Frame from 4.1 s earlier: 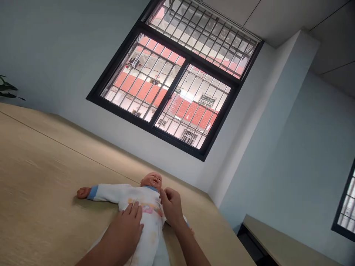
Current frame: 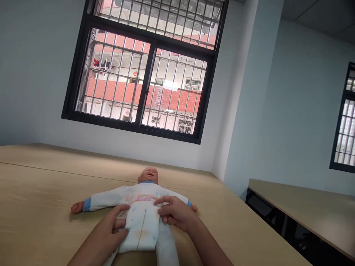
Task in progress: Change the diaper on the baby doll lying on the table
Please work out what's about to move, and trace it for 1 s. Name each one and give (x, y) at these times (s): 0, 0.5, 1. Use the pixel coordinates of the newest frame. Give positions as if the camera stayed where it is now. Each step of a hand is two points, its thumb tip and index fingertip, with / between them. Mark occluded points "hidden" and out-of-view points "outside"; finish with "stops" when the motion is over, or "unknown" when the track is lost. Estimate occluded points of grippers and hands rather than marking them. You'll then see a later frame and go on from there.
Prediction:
right hand: (159, 213)/(156, 204) (162, 209)/(161, 205) (160, 204)/(161, 208)

